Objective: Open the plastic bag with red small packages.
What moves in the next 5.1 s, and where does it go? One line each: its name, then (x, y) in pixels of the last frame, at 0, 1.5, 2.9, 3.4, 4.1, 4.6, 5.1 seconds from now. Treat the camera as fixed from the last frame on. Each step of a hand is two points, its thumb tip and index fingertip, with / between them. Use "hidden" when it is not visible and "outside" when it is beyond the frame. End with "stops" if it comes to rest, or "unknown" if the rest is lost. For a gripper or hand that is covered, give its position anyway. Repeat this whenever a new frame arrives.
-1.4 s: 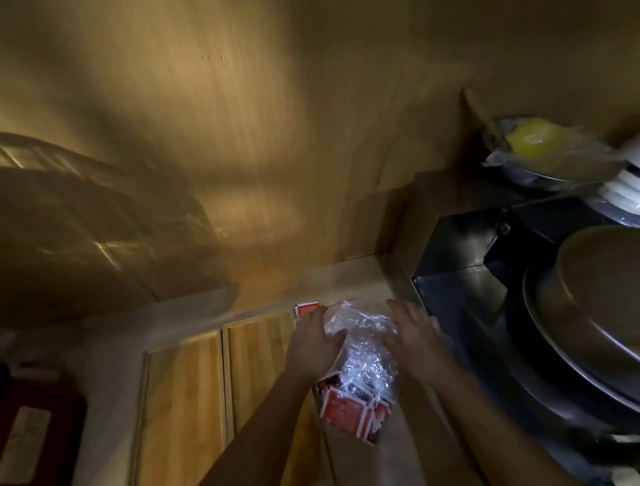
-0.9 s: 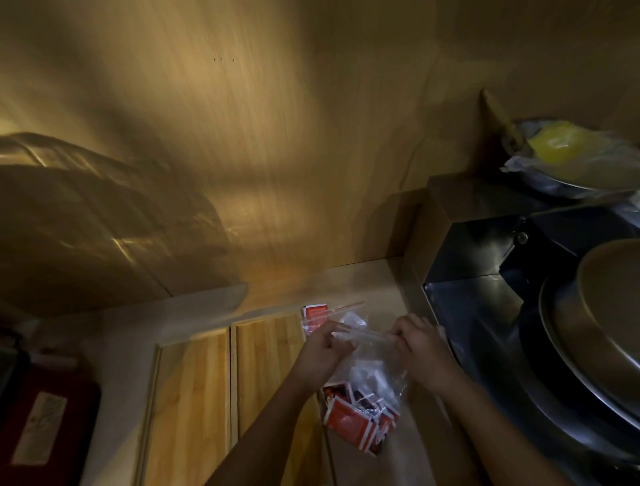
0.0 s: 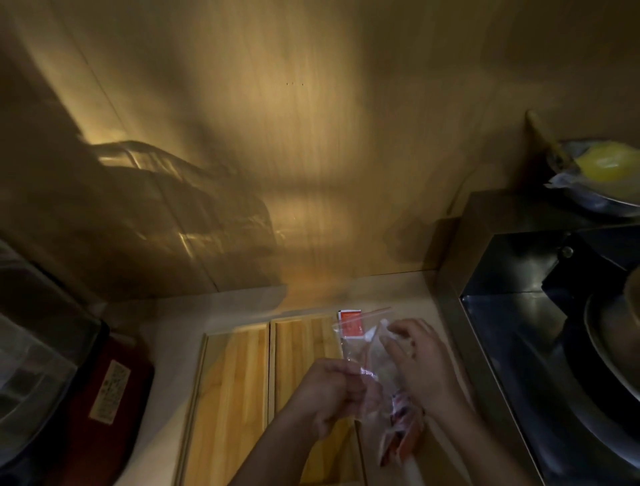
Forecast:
clear zip bag for red packets: (390, 401) (388, 438) (381, 430) (384, 432) (387, 447) (386, 440) (400, 448)
bunch of red packets: (402, 431) (391, 472) (384, 473) (388, 473) (395, 473) (393, 465) (403, 467)
left hand: (367, 387)/(374, 376) (395, 399)/(391, 414) (381, 430)/(372, 437) (377, 409)/(372, 418) (375, 399)/(366, 399) (350, 401)/(357, 395) (399, 476)/(387, 452)
right hand: (383, 335)/(380, 328) (391, 427)/(394, 436) (389, 441)/(391, 435) (390, 411)/(396, 427) (401, 406)/(407, 421) (409, 411)/(415, 401) (398, 406)/(390, 401)

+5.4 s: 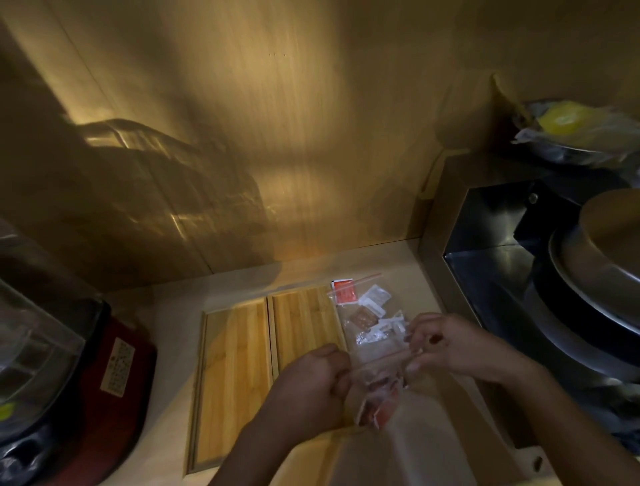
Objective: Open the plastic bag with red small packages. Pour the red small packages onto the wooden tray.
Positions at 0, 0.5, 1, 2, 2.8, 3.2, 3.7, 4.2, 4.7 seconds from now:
clear zip bag for red packets: (380, 386) (373, 326) (333, 304) (310, 373) (308, 356) (316, 379) (314, 392) (322, 370) (317, 365)
bunch of red packets: (380, 403) (343, 371) (345, 354) (321, 397) (304, 356) (303, 363) (300, 346) (301, 336) (300, 341)
left hand: (356, 369)/(348, 377) (372, 301)/(354, 324) (299, 252)/(292, 279) (285, 400)/(287, 418) (285, 390)/(277, 381) (293, 387)/(296, 404) (286, 407)/(290, 405) (287, 363)/(295, 362) (278, 367)/(284, 366)
right hand: (405, 366)/(410, 360) (386, 374)/(365, 335) (367, 364)/(363, 372) (350, 404)/(350, 409) (337, 373)/(330, 375) (332, 377)/(324, 388) (339, 389)/(344, 393) (340, 354)/(335, 352) (343, 356)/(344, 363)

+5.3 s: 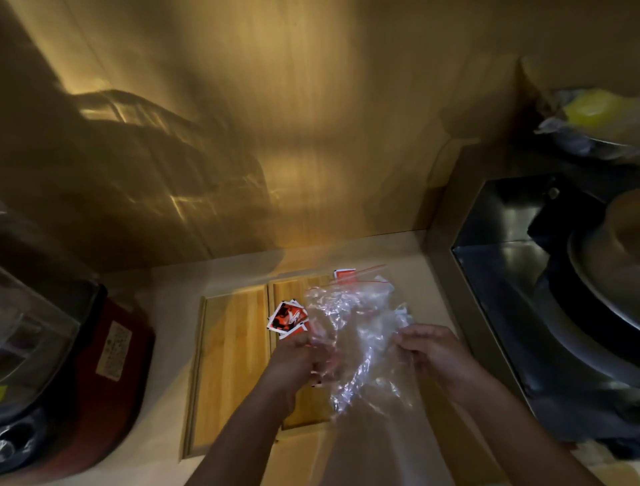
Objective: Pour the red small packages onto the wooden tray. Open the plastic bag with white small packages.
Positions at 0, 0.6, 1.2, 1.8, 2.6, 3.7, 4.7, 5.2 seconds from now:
clear zip bag for red packets: (360, 346) (404, 376) (407, 389) stops
clear zip bag for white packets: (375, 306) (375, 306) (372, 305) (376, 292) (386, 284) (395, 312) (386, 316) (385, 317)
bunch of white packets: (385, 326) (385, 326) (387, 326) (387, 307) (394, 292) hidden hidden hidden
left hand: (330, 357)/(333, 350) (378, 372)/(377, 378) (338, 286)/(330, 290) (344, 277)/(336, 277) (370, 273)/(375, 282) (411, 317)/(400, 317) (391, 329)/(393, 328) (380, 331)/(389, 341)
right hand: (390, 343)/(388, 344) (449, 383)/(440, 386) (408, 298)/(406, 302) (398, 286)/(398, 288) (402, 272)/(400, 271) (392, 303)/(399, 313) (390, 322)/(394, 334) (390, 328)/(398, 336)

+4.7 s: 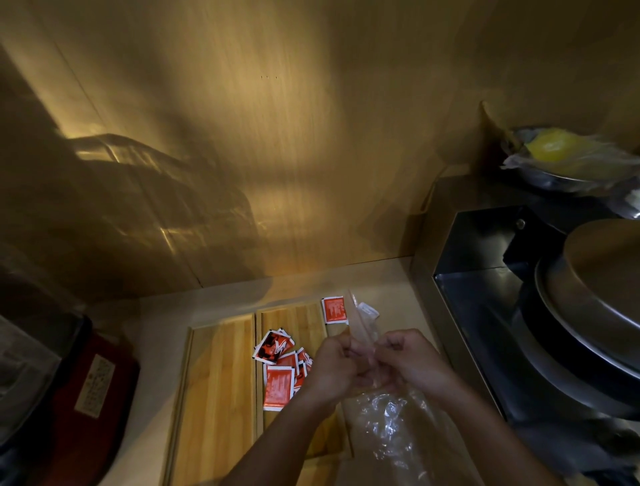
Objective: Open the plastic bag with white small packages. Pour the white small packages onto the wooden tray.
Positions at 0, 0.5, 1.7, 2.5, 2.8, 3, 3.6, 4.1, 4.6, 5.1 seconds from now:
clear zip bag for white packets: (366, 346) (365, 347) (372, 351) (382, 341) (382, 344) (386, 341) (300, 326) (199, 432) (212, 401) (222, 411)
bunch of white packets: hidden hidden hidden (375, 346) (378, 349) (378, 346) (311, 342) (212, 463) (225, 438) (232, 448)
left hand: (372, 359)/(373, 358) (361, 361)/(369, 372) (351, 353)/(364, 324) (405, 348)/(381, 329) (366, 352)/(364, 346) (346, 338)/(358, 322) (243, 299)/(247, 305) (140, 404)/(146, 410) (182, 397)/(182, 395) (197, 453)/(199, 452)
right hand: (371, 352)/(373, 364) (372, 358)/(379, 366) (385, 348)/(380, 342) (395, 317)/(402, 331) (399, 322)/(400, 308) (404, 305)/(396, 280) (333, 285)/(348, 297) (231, 362)/(240, 363) (238, 364)/(239, 374) (258, 415)/(252, 423)

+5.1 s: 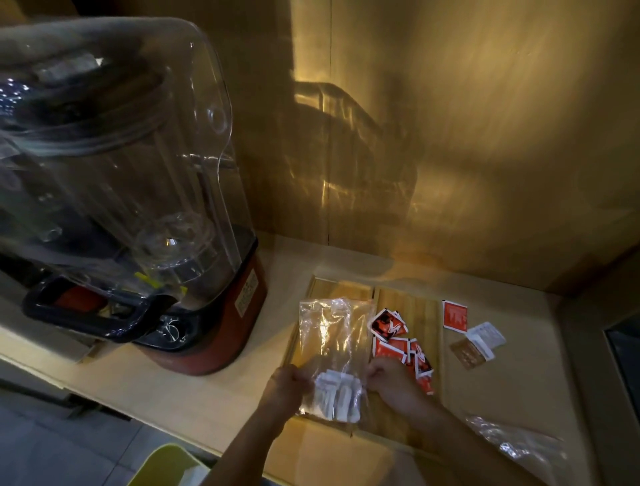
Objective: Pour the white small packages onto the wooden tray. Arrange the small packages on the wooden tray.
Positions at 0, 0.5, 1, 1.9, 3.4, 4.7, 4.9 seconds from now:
clear zip bag for white packets: (335, 361) (326, 358) (341, 346) (338, 358) outside (502, 428) (502, 428)
bunch of white packets: (334, 396) (331, 388) (336, 346) (332, 341) (333, 320) stops
left hand: (305, 384)/(310, 384) (300, 388)/(302, 393) (307, 379)/(313, 384) (320, 363)/(325, 364) outside (460, 306)/(457, 303) (460, 311)/(456, 291)
right hand: (364, 380)/(362, 384) (359, 397)/(366, 410) (362, 384)/(362, 390) (354, 377)/(349, 381) outside (492, 340)/(500, 338) (473, 343)/(491, 340)

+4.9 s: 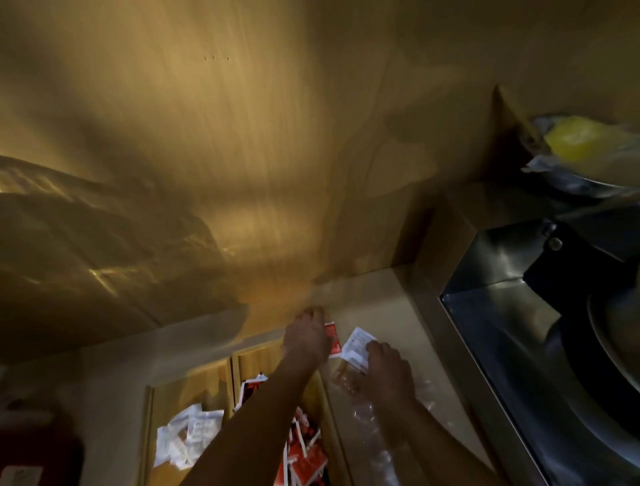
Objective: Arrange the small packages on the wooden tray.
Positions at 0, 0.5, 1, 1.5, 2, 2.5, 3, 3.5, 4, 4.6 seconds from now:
single red packet: (330, 339) (327, 332) (276, 372) (277, 450) (271, 461) stops
brown and white packet: (350, 375) (350, 370) (348, 351) (327, 377) (240, 459) outside stops
brown and white packet: (359, 345) (359, 345) (359, 345) (359, 345) (359, 345) (359, 345) (348, 343) (351, 339) (245, 432) (194, 473)
left hand: (328, 334)/(318, 312) (321, 320)/(319, 311) (259, 369)/(268, 390) (263, 456)/(271, 482) outside outside outside outside outside outside
right hand: (349, 365)/(365, 347) (353, 356)/(354, 345) (351, 345)/(355, 355) (327, 370)/(339, 381) (241, 451)/(245, 466) (221, 470)/(223, 480) (339, 353)/(346, 332) (353, 352)/(351, 352) (241, 456)/(242, 456) (271, 458)/(267, 465)

